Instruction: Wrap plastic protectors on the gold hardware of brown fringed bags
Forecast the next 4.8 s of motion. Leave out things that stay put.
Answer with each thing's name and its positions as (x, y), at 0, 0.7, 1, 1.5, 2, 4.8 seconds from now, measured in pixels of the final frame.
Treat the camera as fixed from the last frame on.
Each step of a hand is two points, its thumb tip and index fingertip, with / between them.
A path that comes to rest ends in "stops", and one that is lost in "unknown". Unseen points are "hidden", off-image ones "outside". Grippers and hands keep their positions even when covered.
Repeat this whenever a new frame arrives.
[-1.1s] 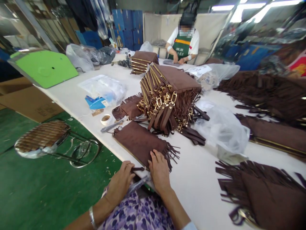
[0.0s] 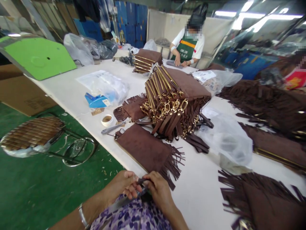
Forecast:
brown fringed bag with wrist strap: (145, 149) (144, 146) (144, 147) (145, 148) (143, 147) (139, 149)
small clear plastic sleeve: hidden (138, 172) (138, 172) (141, 169) hidden (95, 139)
left hand: (139, 174)/(139, 182) (140, 166)/(140, 176) (138, 171)/(136, 175) (139, 167)/(143, 166) (142, 169)/(145, 173) (99, 140)/(99, 142)
right hand: (147, 181)/(143, 180) (147, 177)/(143, 179) (146, 178)/(141, 179) (149, 172)/(146, 178) (149, 172)/(145, 177) (144, 173)/(145, 176)

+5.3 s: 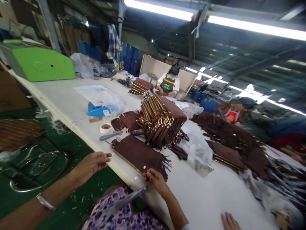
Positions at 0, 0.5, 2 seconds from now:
left hand: (109, 160)/(110, 156) (63, 182)/(64, 180) (145, 178)/(138, 185)

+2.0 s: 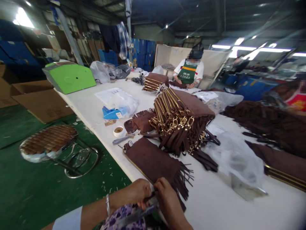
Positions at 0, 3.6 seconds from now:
brown fringed bag with wrist strap: (154, 162) (158, 157)
left hand: (156, 195)/(149, 201) (165, 184)/(159, 185)
right hand: (161, 192)/(153, 191) (167, 171)/(164, 167)

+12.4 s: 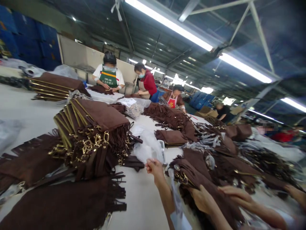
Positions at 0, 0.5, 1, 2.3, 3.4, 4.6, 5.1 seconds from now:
brown fringed bag with wrist strap: (65, 204) (59, 209) (53, 214) (60, 215) (64, 212) (58, 216) (58, 218)
small clear plastic sleeve: (152, 164) (133, 184) (98, 222) outside outside outside outside
right hand: (186, 186)/(188, 195) (233, 187)/(214, 199) (101, 216)/(104, 224) outside outside (92, 227)/outside unknown

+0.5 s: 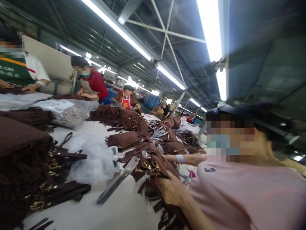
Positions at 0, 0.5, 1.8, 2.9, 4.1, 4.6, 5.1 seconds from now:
small clear plastic sleeve: (62, 227) outside hidden hidden hidden hidden hidden
right hand: (167, 168)/(157, 185) outside unknown

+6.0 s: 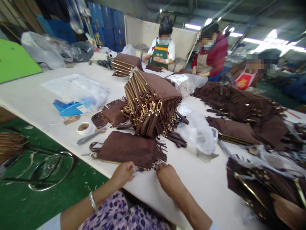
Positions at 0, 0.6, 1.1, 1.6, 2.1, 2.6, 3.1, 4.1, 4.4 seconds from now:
small clear plastic sleeve: (135, 171) (128, 179) (132, 179) (132, 183) (133, 187) (135, 188) (137, 188) stops
left hand: (137, 169)/(134, 173) (130, 176)/(127, 180) (135, 177)/(132, 180) (135, 181)/(136, 177) (136, 179)/(137, 176) (138, 177)/(135, 176) (139, 174)/(136, 179) (139, 174)/(137, 177) (140, 178)/(138, 179)
right hand: (162, 175)/(159, 177) (143, 177)/(137, 174) (141, 179)/(135, 175) (140, 183)/(139, 179) (141, 179)/(139, 184) (144, 178)/(142, 180) (145, 176)/(142, 179) (142, 178)/(141, 184) (143, 178)/(141, 183)

